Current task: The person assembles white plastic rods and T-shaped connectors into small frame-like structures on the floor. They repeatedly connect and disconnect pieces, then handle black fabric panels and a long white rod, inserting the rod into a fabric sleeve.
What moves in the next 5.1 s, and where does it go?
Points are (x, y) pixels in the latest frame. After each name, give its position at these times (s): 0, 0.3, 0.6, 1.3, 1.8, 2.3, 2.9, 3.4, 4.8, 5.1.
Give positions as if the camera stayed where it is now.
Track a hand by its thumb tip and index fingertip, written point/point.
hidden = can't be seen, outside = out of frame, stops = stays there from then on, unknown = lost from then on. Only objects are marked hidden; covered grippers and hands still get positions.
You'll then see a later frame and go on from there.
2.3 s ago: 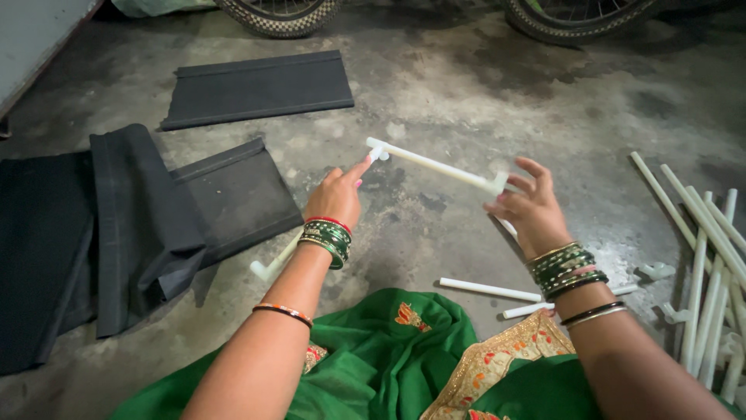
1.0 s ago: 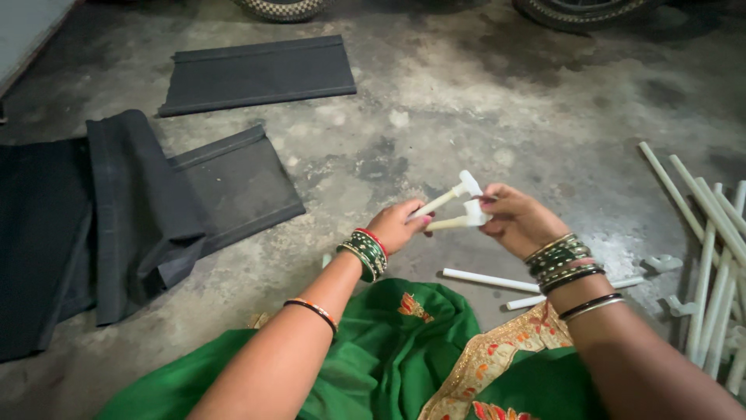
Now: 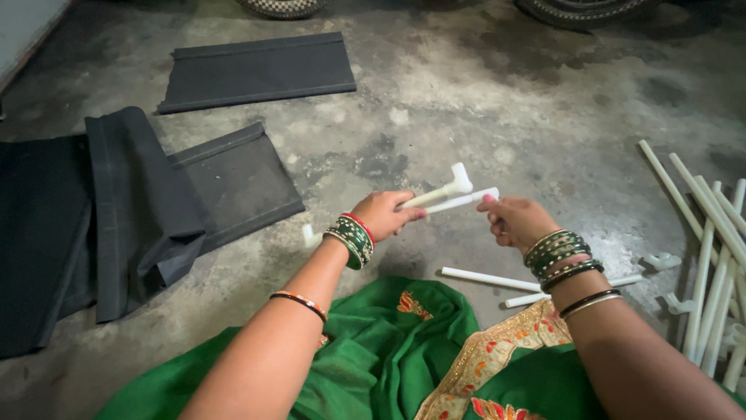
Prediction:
white plastic rod (first fitted with one connector): (434, 209) (425, 202) (430, 207) (438, 220) (428, 210) (417, 207) (428, 208) (429, 213) (432, 209) (433, 218)
white plastic T-shaped connector: (491, 196) (485, 182) (493, 198) (502, 217) (493, 191) (475, 187) (501, 197) (491, 207) (497, 193) (496, 209)
white plastic T-shaped connector: (459, 181) (448, 159) (467, 171) (477, 188) (459, 167) (444, 166) (454, 160) (457, 174) (463, 167) (466, 183)
right hand: (489, 196)/(480, 211) (482, 194)/(483, 200) (498, 182)/(480, 197) (499, 195)/(488, 202) (489, 197)/(487, 171) (511, 178)/(496, 181) (491, 204)/(483, 187) (500, 200)/(490, 202) (510, 183)/(491, 180) (501, 203)/(490, 197)

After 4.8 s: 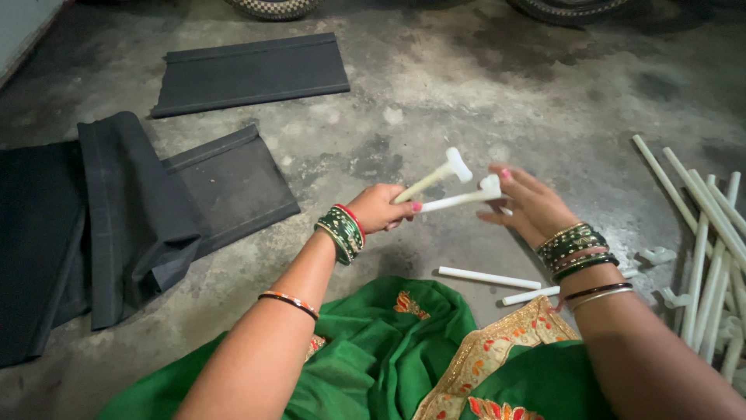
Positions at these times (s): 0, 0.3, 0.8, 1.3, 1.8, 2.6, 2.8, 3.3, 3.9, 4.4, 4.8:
white plastic rod (first fitted with two connectors): (392, 202) (394, 209) (392, 204) (389, 201) (399, 214) (354, 258) (363, 233) (415, 198) (399, 190) (400, 183) (370, 160)
white plastic rod (first fitted with one connector): (427, 207) (427, 216) (428, 209) (422, 206) (434, 214) (536, 223) (528, 218) (559, 213) stops
white plastic T-shaped connector: (491, 189) (491, 205) (493, 203) (430, 241) (374, 275) (375, 275) (388, 244) (448, 207) (514, 230) (566, 249) (566, 249)
white plastic T-shaped connector: (457, 165) (460, 179) (461, 172) (453, 166) (465, 181) (427, 234) (424, 193) (460, 136) (450, 138) (454, 143) (327, 110)
white plastic T-shaped connector: hidden hidden hidden hidden hidden (281, 282) (291, 278) hidden hidden (337, 217) (408, 197)
white plastic rod: (488, 278) (488, 278) (488, 278) (488, 278) (488, 278) (488, 278) (488, 278) (488, 278) (488, 278) (510, 259) (532, 291)
left hand: (423, 208)/(414, 215) (422, 215)/(413, 220) (419, 210)/(411, 216) (418, 207)/(410, 214) (427, 217)/(418, 222) (385, 275)/(381, 253) (393, 235)/(387, 231) (430, 196)/(430, 194) (413, 188)/(413, 185) (415, 187)/(414, 180) (378, 155)/(373, 155)
right hand: (504, 179)/(485, 176) (496, 199)/(485, 193) (493, 188)/(480, 197) (504, 186)/(493, 177) (475, 205)/(469, 206) (557, 224)/(550, 229) (546, 213)/(556, 214) (464, 201)/(449, 198) (502, 234)/(531, 215) (501, 255)/(509, 247) (488, 221)/(505, 212)

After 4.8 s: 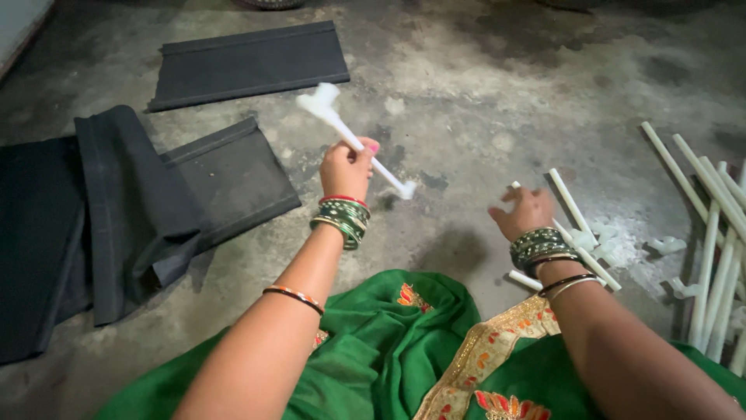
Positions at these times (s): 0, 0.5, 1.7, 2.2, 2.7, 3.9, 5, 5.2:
white plastic rod (first fitted with two connectors): (366, 152) (419, 177) (387, 193) (388, 195) (390, 200) stops
white plastic T-shaped connector: (319, 102) (331, 151) (293, 207) (294, 219) (293, 213) (294, 217) (296, 213) (296, 210)
white plastic T-shaped connector: (407, 189) (506, 191) (478, 178) (477, 182) (477, 194) (480, 189) (478, 182) (480, 190)
left hand: (374, 146)/(370, 147) (399, 165)/(402, 182) (412, 193)/(412, 189) (410, 189)/(412, 187) (413, 198)/(412, 196) (413, 200)/(415, 199) (418, 194)/(418, 192) (420, 200)/(420, 198)
right hand: (490, 211)/(508, 201) (501, 183)/(499, 194) (489, 165)/(477, 171) (485, 191)/(473, 172) (487, 193)/(478, 187) (479, 185)/(465, 188) (499, 172)/(489, 173) (485, 184)/(474, 189)

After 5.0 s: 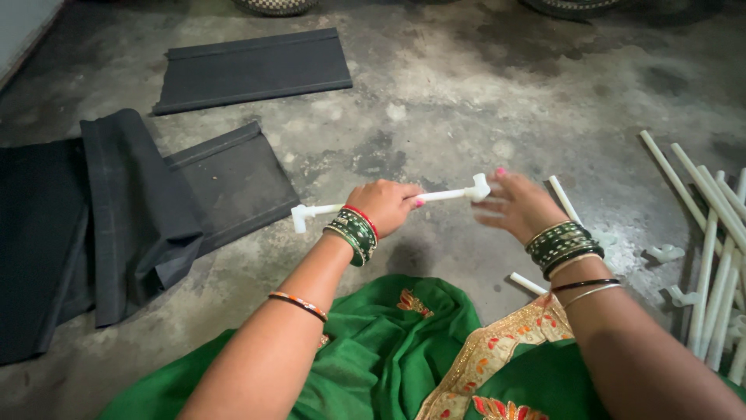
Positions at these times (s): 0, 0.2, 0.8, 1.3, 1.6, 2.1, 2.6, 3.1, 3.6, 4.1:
white plastic T-shaped connector: (300, 216) (300, 213) (300, 225) (301, 216) (302, 230) (301, 219) (299, 224) (303, 216) (302, 226) (303, 231)
right hand: (499, 179)/(489, 180) (485, 190)/(475, 195) (485, 197)/(475, 189) (488, 180)/(473, 188) (490, 195)/(482, 175) (484, 203)/(479, 194) (484, 200)/(477, 186) (490, 177)/(477, 190) (496, 183)/(481, 186) (504, 185)/(490, 173)

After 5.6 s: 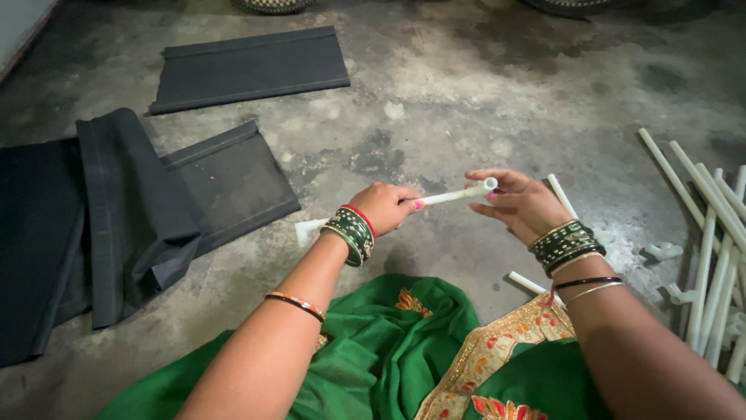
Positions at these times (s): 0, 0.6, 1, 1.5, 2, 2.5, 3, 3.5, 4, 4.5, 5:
white plastic rod (first fitted with two connectors): (393, 208) (393, 205) (393, 207) (393, 207) (392, 205) (391, 204) (393, 206) (391, 212) (394, 218) (395, 168) (401, 173)
white plastic T-shaped connector: (304, 231) (304, 231) (304, 231) (303, 221) (300, 223) (299, 221) (302, 230) (298, 225) (309, 240) (446, 238) (476, 213)
white plastic T-shaped connector: (485, 187) (487, 189) (483, 195) (485, 191) (483, 186) (485, 195) (484, 191) (484, 202) (494, 265) stops
left hand: (420, 202)/(421, 202) (420, 199)/(421, 199) (421, 202)/(424, 201) (419, 204)/(422, 201) (418, 201)/(420, 199) (417, 202)/(419, 198) (421, 201)/(422, 199) (420, 210)/(419, 211) (426, 211)/(425, 209) (381, 144)/(388, 142) (380, 155)/(383, 158)
right hand: (490, 193)/(477, 177) (496, 192)/(492, 177) (486, 188)/(476, 186) (490, 185)/(475, 186) (494, 170)/(468, 184) (504, 171)/(479, 184) (492, 189)/(482, 172) (497, 200)/(491, 190) (492, 193)/(486, 188) (472, 199)/(459, 210) (477, 206)/(467, 204)

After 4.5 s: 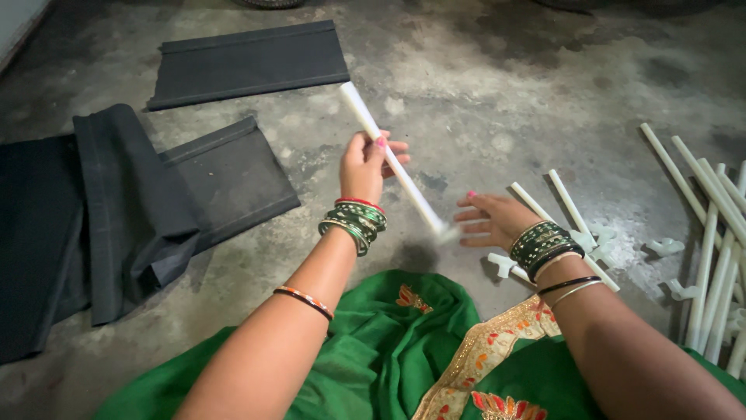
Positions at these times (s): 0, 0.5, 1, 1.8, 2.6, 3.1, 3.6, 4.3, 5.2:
white plastic rod (first fitted with two connectors): (395, 163) (401, 168) (396, 199) (384, 207) (389, 212) (384, 202) (386, 206) (387, 213) (386, 205)
white plastic T-shaped connector: (446, 234) (477, 209) (487, 195) (471, 187) (471, 178) (472, 182) (478, 189) stops
left hand: (380, 139)/(387, 137) (379, 150)/(382, 153) (437, 202)/(436, 180) (424, 196)/(429, 197) (431, 193)/(437, 204) (431, 194)/(433, 194) (432, 196)/(435, 197) (429, 200)/(430, 205) (434, 201)/(438, 197)
right hand: (473, 195)/(460, 206) (478, 201)/(468, 200) (480, 190)/(479, 199) (468, 191)/(456, 186) (476, 190)/(466, 178) (493, 178)/(481, 183) (499, 160)/(478, 182) (486, 182)/(484, 166) (481, 179)/(467, 193)

